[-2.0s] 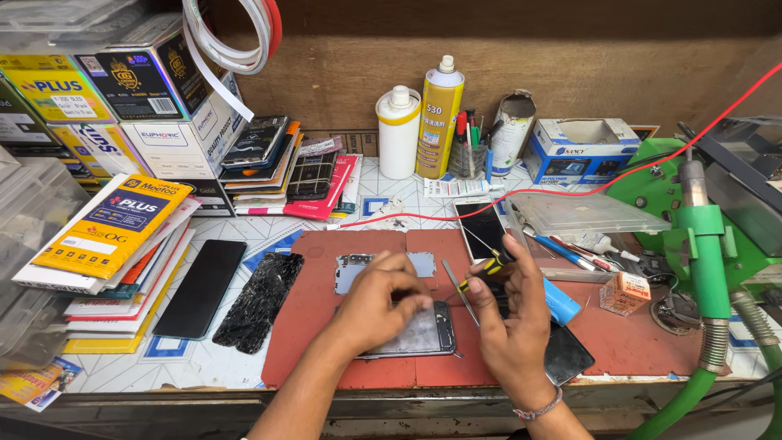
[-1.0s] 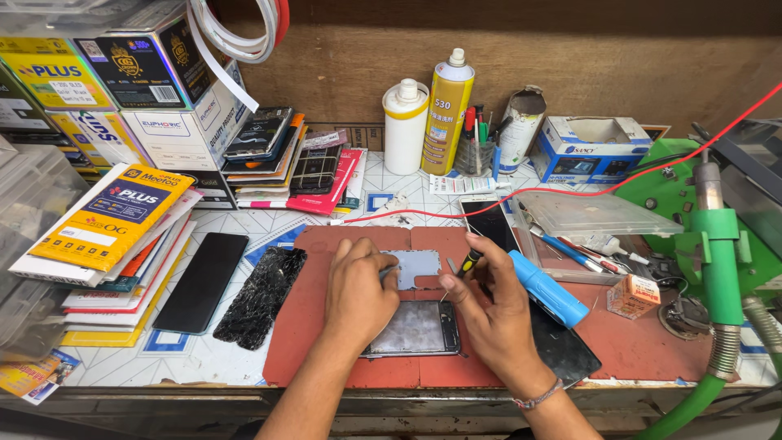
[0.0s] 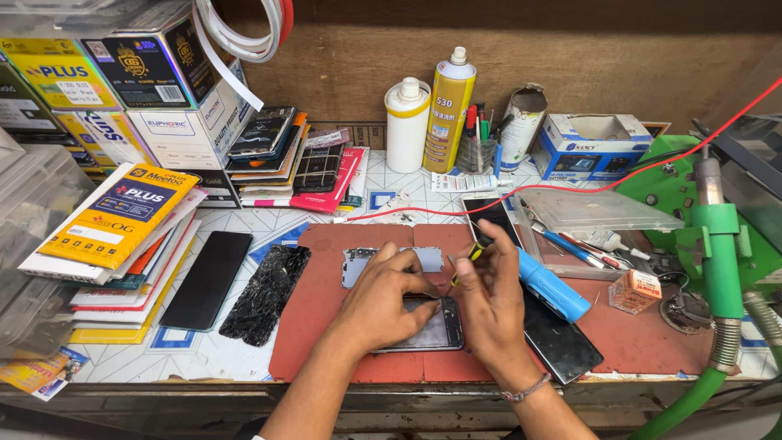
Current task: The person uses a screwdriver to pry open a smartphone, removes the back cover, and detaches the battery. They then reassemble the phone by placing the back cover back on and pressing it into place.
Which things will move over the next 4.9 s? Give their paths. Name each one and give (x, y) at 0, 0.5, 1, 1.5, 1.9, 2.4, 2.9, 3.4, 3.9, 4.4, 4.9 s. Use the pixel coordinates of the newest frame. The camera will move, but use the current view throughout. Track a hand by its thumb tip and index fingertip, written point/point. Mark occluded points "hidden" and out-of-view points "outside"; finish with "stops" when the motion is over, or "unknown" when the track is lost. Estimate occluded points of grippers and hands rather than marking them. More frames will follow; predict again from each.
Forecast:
yellow and black screwdriver: (468, 262) (463, 267) (475, 261) (466, 270) (479, 267) (481, 267) (478, 264) (493, 267) (485, 267) stops
left hand: (434, 312)/(437, 294) (434, 311)/(434, 295) (439, 310)/(436, 295) (439, 309)/(437, 294) (440, 310)/(434, 294) (436, 309)/(438, 294) (437, 310)/(438, 295) (406, 265)/(412, 261) (387, 270)/(400, 257) (391, 274)/(400, 262) (394, 275)/(400, 263)
right hand: (459, 267)/(481, 227) (453, 277)/(464, 238) (457, 271)/(484, 230) (459, 282)/(472, 242) (476, 274)/(506, 226) (481, 272)/(509, 227) (475, 272)/(501, 226) (494, 267)/(523, 224) (482, 271)/(505, 229) (473, 271)/(502, 232) (469, 272)/(502, 233)

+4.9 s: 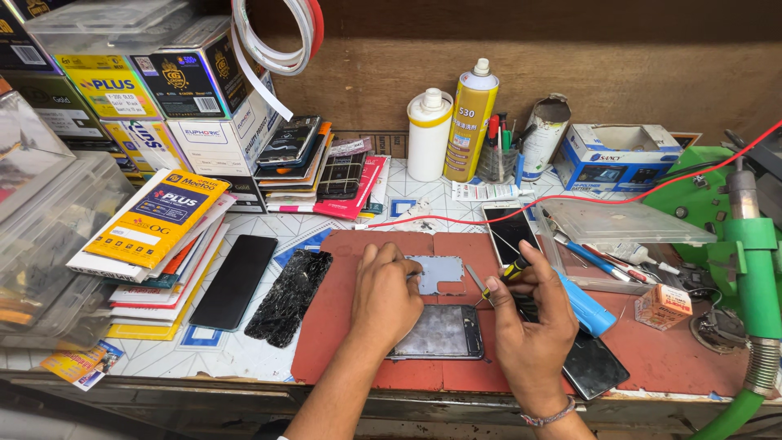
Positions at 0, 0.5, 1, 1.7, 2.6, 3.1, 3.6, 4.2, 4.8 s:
yellow and black screwdriver: (505, 276) (496, 269) (496, 268) (495, 274) (501, 272) (510, 270) (507, 271) (525, 273) (497, 295)
left hand: (413, 282)/(419, 271) (410, 283)/(420, 271) (413, 281)/(420, 272) (436, 282)/(430, 278) (453, 304)/(443, 291) (462, 319)/(464, 301) (462, 319)/(460, 303) (471, 316)/(465, 299) (460, 311)/(452, 294)
right hand: (489, 281)/(523, 243) (476, 279)/(499, 243) (479, 275)/(500, 236) (488, 283)/(502, 243) (493, 281)/(517, 239) (492, 282)/(528, 238) (493, 281)/(528, 236) (508, 280)/(549, 241) (486, 303)/(501, 256)

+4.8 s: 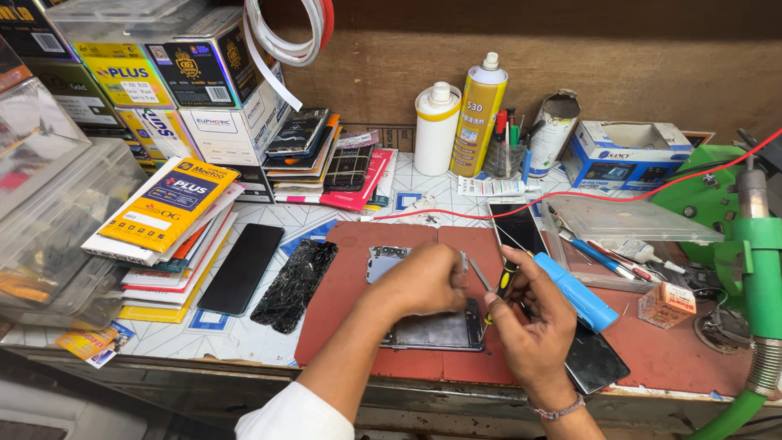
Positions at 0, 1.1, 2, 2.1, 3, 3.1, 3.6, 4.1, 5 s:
yellow and black screwdriver: (500, 290) (497, 316) (489, 309) (488, 308) (491, 311) (493, 310) (510, 299) (501, 299) (500, 296)
left hand: (463, 304)/(455, 288) (418, 271)/(413, 267) (419, 274)/(415, 271) (419, 274)/(416, 271) (416, 276)/(414, 271) (416, 277)/(414, 272) (418, 278)/(415, 272) (421, 282)/(426, 275) (410, 253)/(402, 252)
right hand: (488, 297)/(505, 251) (500, 330)/(502, 286) (483, 321)/(486, 280) (485, 317)/(481, 271) (487, 324)/(489, 279) (492, 321)/(489, 271) (511, 310)/(526, 250) (500, 304)/(513, 245) (490, 301)/(509, 253)

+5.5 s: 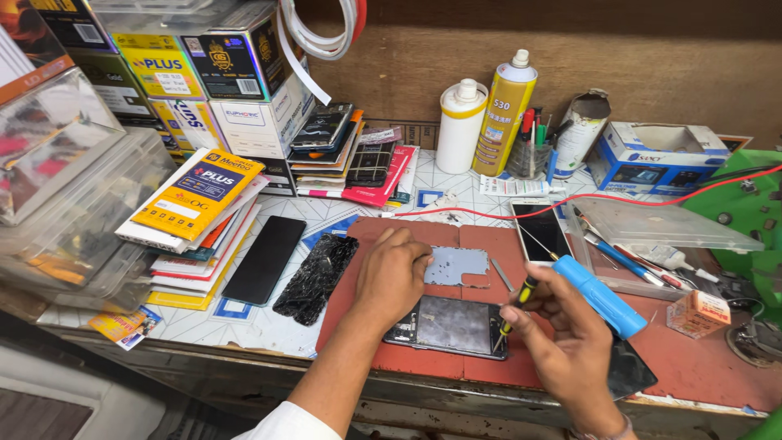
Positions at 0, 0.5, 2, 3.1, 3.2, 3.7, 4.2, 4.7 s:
left hand: (428, 259)/(430, 255) (431, 264)/(433, 259) (427, 261)/(429, 256) (427, 261)/(430, 256) (426, 261)/(429, 256) (430, 263)/(434, 257) (432, 266)/(438, 259) (438, 271)/(445, 265)
right hand: (508, 312)/(528, 264) (502, 334)/(506, 296) (494, 327)/(505, 282) (502, 327)/(498, 274) (502, 320)/(507, 272) (523, 307)/(546, 246) (522, 303)/(543, 245) (523, 300)/(543, 244)

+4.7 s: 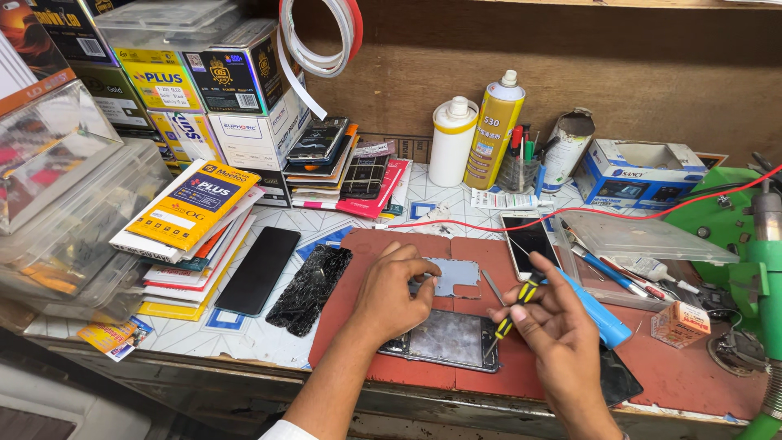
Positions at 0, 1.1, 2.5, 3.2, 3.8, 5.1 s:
yellow and black screwdriver: (517, 304) (517, 304) (513, 304) (541, 307) (530, 318) hidden
smartphone with its back cover off: (440, 339) (440, 339) (440, 339) (440, 339) (436, 337) (469, 316)
left hand: (430, 283)/(437, 276) (428, 294)/(440, 287) (445, 306)/(449, 302) (417, 270)/(416, 270) (405, 260)/(407, 249) (408, 414)/(426, 294)
right hand: (513, 311)/(532, 256) (515, 307)/(528, 262) (519, 303)/(542, 268) (532, 305)/(552, 307) (428, 368)/(443, 318) (465, 341)/(488, 301)

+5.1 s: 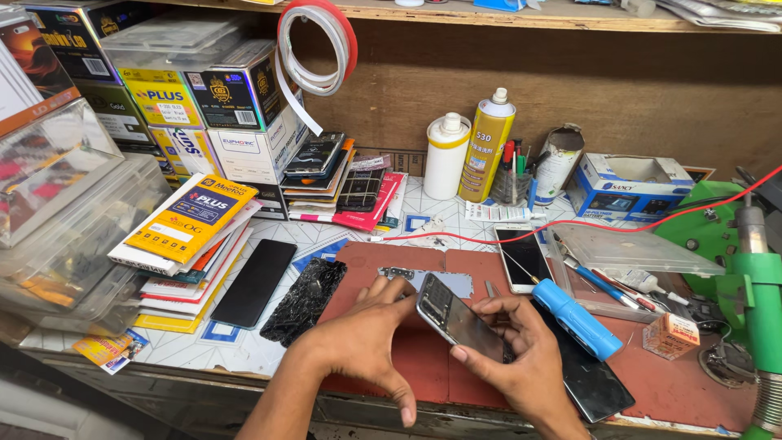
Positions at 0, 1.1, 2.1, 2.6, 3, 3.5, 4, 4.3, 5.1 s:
smartphone with its back cover off: (464, 328) (476, 324) (471, 323) (469, 322) (465, 317) (464, 317) (473, 313) stops
left hand: (403, 427)/(421, 306) (433, 296)/(444, 256) (430, 283)/(445, 257) (429, 283)/(443, 258) (426, 286)/(439, 255) (417, 279)/(441, 252) (419, 279)/(432, 259) (414, 274)/(428, 259) (393, 276)/(391, 273)
right hand: (460, 353)/(483, 312) (488, 310)/(464, 294) (484, 310)/(471, 288) (480, 310)/(471, 286) (470, 316)/(482, 286) (470, 314)/(478, 285) (483, 307)/(489, 286) stops

